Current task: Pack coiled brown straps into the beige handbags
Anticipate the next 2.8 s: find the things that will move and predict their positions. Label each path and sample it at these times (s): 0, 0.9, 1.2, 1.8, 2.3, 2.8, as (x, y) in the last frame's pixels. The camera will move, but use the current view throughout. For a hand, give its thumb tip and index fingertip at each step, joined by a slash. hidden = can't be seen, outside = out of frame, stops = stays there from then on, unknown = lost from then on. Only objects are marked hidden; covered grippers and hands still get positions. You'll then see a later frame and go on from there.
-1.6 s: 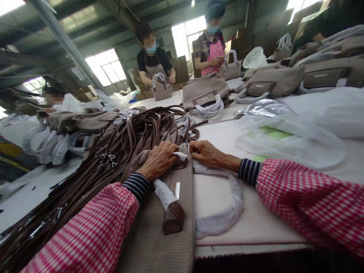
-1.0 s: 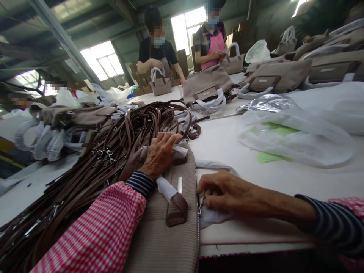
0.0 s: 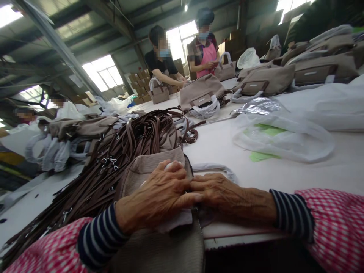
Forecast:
left hand: (195, 197)/(187, 198) (170, 175)/(169, 188) (168, 173)/(168, 187) (157, 172)/(158, 185) (160, 173)/(158, 186) (161, 173)/(159, 186)
right hand: (192, 202)/(190, 205) (172, 174)/(178, 178) (172, 173)/(177, 175) (171, 171)/(172, 170) (168, 171)/(169, 173) (171, 170)/(171, 171)

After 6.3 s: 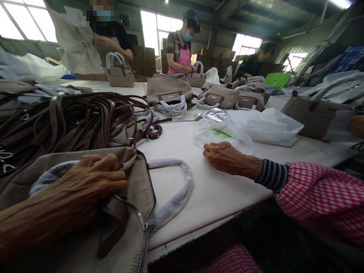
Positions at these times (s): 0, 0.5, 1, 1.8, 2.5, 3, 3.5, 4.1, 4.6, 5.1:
beige ribbed handbag with wrapped handles: (94, 224) (92, 230) (77, 263) (79, 250) (79, 248) (74, 251) (75, 256) (72, 260) (76, 256) (77, 251)
small green tag: hidden (207, 154) (124, 193) (123, 189) (122, 188) (121, 186) (121, 184) (120, 184) hidden hidden
left hand: (105, 190)/(117, 198) (106, 197)/(118, 205) (111, 202)/(110, 210) (108, 197)/(111, 201) (106, 197)/(109, 204) (91, 196)/(100, 209) (90, 199)/(93, 212) (103, 198)/(101, 206) (107, 199)/(106, 205) (106, 195)/(105, 202)
right hand: (213, 157)/(211, 160) (206, 148)/(209, 150) (127, 186)/(130, 187) (130, 179)/(127, 178) (123, 180)/(121, 177) (119, 177)/(116, 178) (126, 171)/(134, 179) (171, 162)/(171, 159) unknown

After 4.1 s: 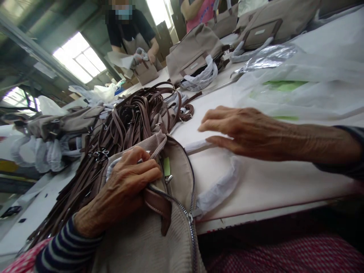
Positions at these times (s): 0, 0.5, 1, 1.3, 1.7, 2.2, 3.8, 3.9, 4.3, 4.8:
beige ribbed handbag with wrapped handles: (151, 218) (152, 217) (152, 213) (148, 214) (153, 208) (152, 210) (150, 198) (156, 205) (156, 199) (159, 203)
left hand: (157, 178)/(158, 183) (160, 178)/(161, 183) (158, 176)/(159, 181) (155, 175)/(158, 178) (153, 171)/(153, 184) (141, 184)/(159, 177) (154, 160)/(159, 168) (152, 159)/(156, 170) (146, 157)/(143, 173) (156, 160)/(168, 154)

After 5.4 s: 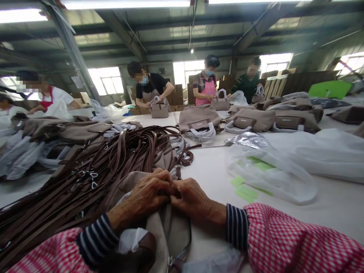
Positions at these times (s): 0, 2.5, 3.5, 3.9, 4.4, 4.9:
beige ribbed handbag with wrapped handles: (148, 231) (145, 219) (147, 232) stops
coiled brown strap: hidden (212, 201) (213, 207) stops
left hand: (167, 197)/(169, 201) (167, 191)/(167, 195) stops
right hand: (173, 201)/(174, 201) (286, 191)/(297, 202) (212, 170)/(212, 171) (217, 168)/(220, 169) (223, 172)/(227, 173) (208, 170)/(206, 169)

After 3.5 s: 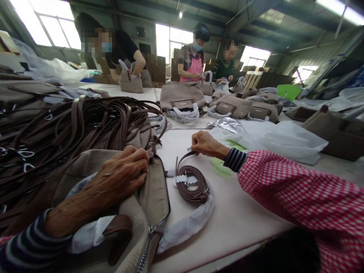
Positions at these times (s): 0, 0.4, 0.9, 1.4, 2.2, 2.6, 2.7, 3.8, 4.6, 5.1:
beige ribbed handbag with wrapped handles: (117, 216) (119, 216) (118, 216) (118, 216) (111, 237) (116, 236) (117, 235) (119, 234) (113, 234) (118, 229)
coiled brown strap: (192, 184) (191, 186) (191, 186) (190, 186) (177, 197) (176, 199) (176, 200) (177, 198) (170, 200) (186, 194)
left hand: (145, 169)/(143, 176) (145, 170)/(142, 176) (145, 170)/(143, 176) (146, 170)/(143, 176) (138, 165)/(138, 172) (138, 164)/(139, 170) (138, 164)/(138, 170) (140, 161)/(141, 169) (133, 166)/(138, 168) (150, 159)/(149, 162)
right hand: (194, 150)/(194, 151) (199, 148)/(203, 149) (205, 152)/(208, 154) (190, 150)/(188, 149) (152, 174)/(156, 180) (149, 171)/(155, 178) (148, 171)/(155, 178) (145, 173)/(142, 175) (146, 171)/(146, 175) (163, 168)/(159, 172)

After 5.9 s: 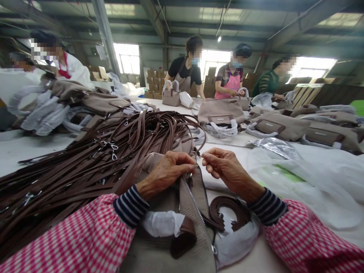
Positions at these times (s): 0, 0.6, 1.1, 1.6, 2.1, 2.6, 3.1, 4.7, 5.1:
beige ribbed handbag with wrapped handles: (172, 224) (173, 226) (172, 226) (173, 227) (171, 226) (170, 233) (166, 237) (162, 242) (154, 238)
right hand: (204, 154)/(204, 159) (197, 162)/(200, 170) (196, 165)/(199, 172) (194, 164)/(197, 173) (194, 165)/(198, 174) (202, 168)/(206, 175) (203, 173)/(208, 182) (203, 227)/(199, 225) (205, 227)/(199, 226)

